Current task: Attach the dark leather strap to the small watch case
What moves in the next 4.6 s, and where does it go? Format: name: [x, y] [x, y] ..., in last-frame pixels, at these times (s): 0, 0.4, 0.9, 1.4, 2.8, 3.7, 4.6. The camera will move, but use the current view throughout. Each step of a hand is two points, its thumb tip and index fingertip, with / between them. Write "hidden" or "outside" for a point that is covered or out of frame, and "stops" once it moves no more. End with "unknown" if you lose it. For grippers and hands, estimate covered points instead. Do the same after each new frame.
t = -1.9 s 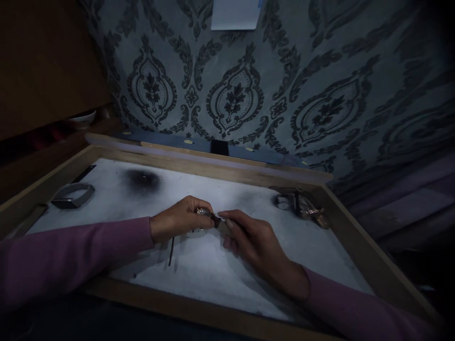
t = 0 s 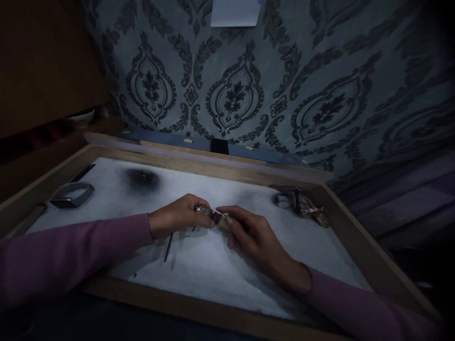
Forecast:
left hand: [218, 225]/[211, 223] [217, 229]/[209, 229] [217, 229]/[206, 229] [219, 229]/[207, 228] [216, 230]/[210, 231] stops
right hand: [226, 218]/[213, 210] [228, 214]/[215, 207] [230, 215]/[217, 209] [231, 216]/[217, 210] [236, 221]/[217, 213] stops

